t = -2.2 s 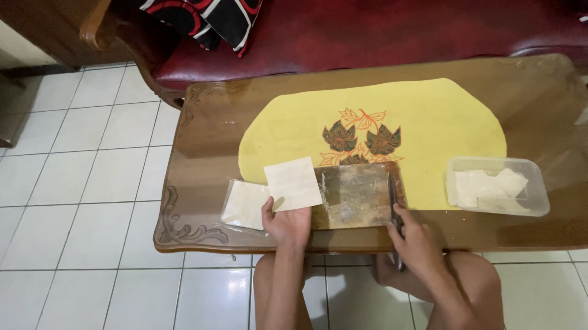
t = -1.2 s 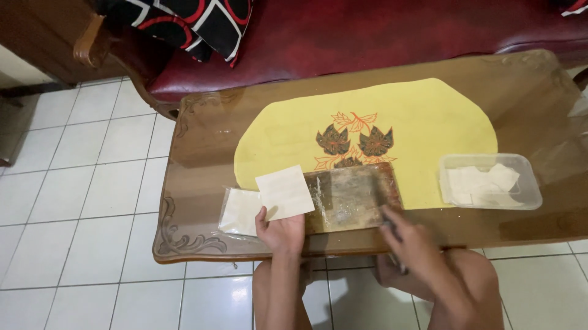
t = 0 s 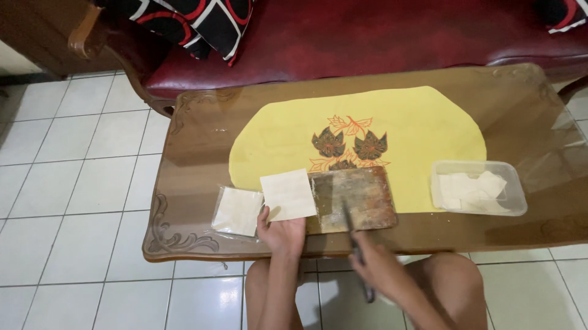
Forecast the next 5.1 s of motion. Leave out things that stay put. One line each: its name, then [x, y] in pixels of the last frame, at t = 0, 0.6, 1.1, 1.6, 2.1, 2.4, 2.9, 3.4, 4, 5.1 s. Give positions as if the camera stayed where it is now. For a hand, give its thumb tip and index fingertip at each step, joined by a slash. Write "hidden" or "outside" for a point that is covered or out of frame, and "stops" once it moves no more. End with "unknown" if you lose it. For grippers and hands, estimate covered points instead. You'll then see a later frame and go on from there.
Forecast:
black-handled knife: [355, 243] [341, 239] [350, 245] [340, 247] [334, 249] [359, 241] [352, 243] [359, 236] [356, 230] [374, 222]
right hand: [352, 258]/[351, 235] [342, 256]/[342, 234] [348, 264]/[352, 248] [339, 264]/[341, 243] [338, 266]/[336, 245] [361, 258]/[362, 234] [354, 258]/[351, 228] [369, 245]/[361, 233] [364, 240]/[358, 226] [382, 236]/[379, 222]

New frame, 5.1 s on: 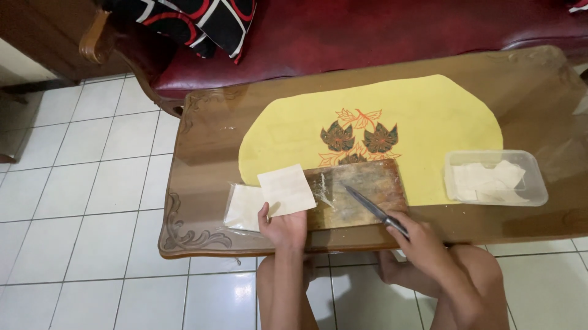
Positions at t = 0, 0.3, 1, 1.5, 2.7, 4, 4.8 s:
black-handled knife: [382, 216] [348, 233] [355, 212] [351, 209] [363, 216] [360, 214] [387, 192]
stack of white dough wrappers: [287, 191] [285, 190] [285, 189] [287, 190] [288, 189] [294, 192] [324, 196]
left hand: [267, 205]/[274, 181] [266, 204]/[274, 181] [267, 204]/[275, 180] [268, 203]/[272, 183] [271, 203]/[278, 182] [290, 201]/[294, 186] [308, 196]/[312, 189]
right hand: [391, 230]/[387, 216] [354, 251]/[351, 227] [356, 226]/[356, 204] [355, 218]/[351, 206] [369, 226]/[365, 211] [365, 225]/[364, 212] [395, 207]/[391, 197]

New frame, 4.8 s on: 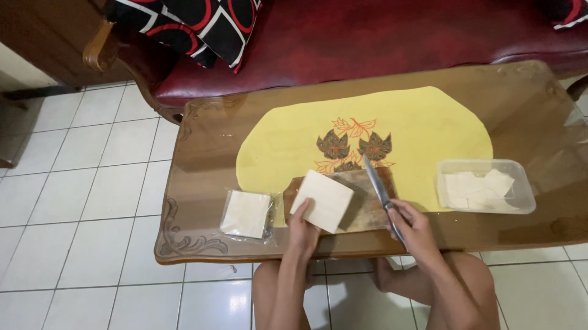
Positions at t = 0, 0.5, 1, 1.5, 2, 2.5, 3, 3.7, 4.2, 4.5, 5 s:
black-handled knife: [384, 198] [391, 188] [387, 188] [387, 190] [384, 212] [366, 212] stops
stack of white dough wrappers: [322, 201] [360, 212] [363, 200] stops
left hand: [307, 201]/[311, 195] [337, 204]/[348, 205] [349, 213]/[341, 188] [356, 231]/[367, 213] [360, 232]/[367, 215] [347, 226]/[360, 206] [355, 226]/[359, 202] [360, 225]/[357, 199] stops
right hand: [391, 212]/[388, 202] [380, 212]/[388, 197] [381, 209]/[389, 193] [384, 209]/[391, 193] [387, 227]/[391, 213] [367, 241]/[368, 210] stops

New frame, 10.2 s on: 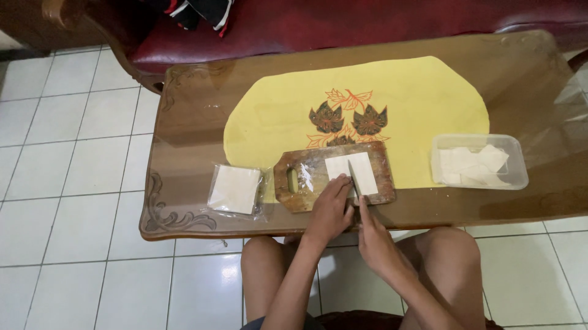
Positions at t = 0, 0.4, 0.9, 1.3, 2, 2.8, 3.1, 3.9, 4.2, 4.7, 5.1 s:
black-handled knife: [358, 196] [358, 198] [357, 199] [357, 199] [357, 197] [365, 201] [359, 201] [359, 202] [359, 201] [362, 201] [383, 199]
left hand: [348, 206]/[350, 183] [348, 206]/[350, 182] [348, 206]/[350, 189] [348, 205]/[350, 190] [348, 205]/[350, 191] [343, 198]/[347, 181] [343, 198]/[345, 183] [343, 198]/[343, 182] [344, 198]/[344, 181] [343, 198]/[343, 181] [340, 194]/[339, 179]
right hand: [364, 231]/[364, 197] [361, 234]/[363, 199] [363, 235]/[363, 200] [361, 236]/[364, 202] [361, 235]/[364, 200] [369, 232]/[370, 196] [362, 233]/[364, 200] [364, 238]/[363, 202] [362, 238]/[363, 202] [364, 239]/[368, 203] [380, 220]/[389, 188]

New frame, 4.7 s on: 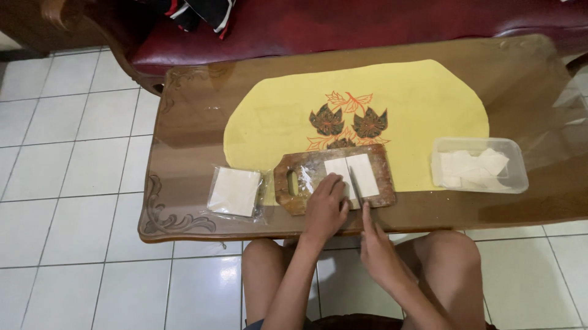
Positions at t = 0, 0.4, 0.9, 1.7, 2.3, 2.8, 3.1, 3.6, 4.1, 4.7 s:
black-handled knife: [362, 203] [383, 201] [390, 200] [384, 202] [385, 200] [384, 201] [390, 196] [390, 174] stops
stack of white dough wrappers: [351, 177] [353, 178] [357, 179] [355, 182] [365, 181] [365, 185] [359, 184] [359, 196] [364, 192] [367, 192]
left hand: [344, 201]/[344, 183] [340, 196]/[339, 181] [339, 178]/[332, 160] [329, 177]/[345, 159] [356, 165]/[363, 154] [360, 174]/[353, 153] [351, 177]/[346, 179] [343, 194]/[342, 188] [352, 196]/[355, 191] [356, 195]/[362, 191]
right hand: [365, 241]/[368, 205] [381, 222]/[389, 190] [390, 226]/[392, 193] [385, 224]/[385, 193] [388, 225]/[386, 195] [387, 224]/[385, 194] [387, 212]/[393, 190] [381, 196]/[389, 178] stops

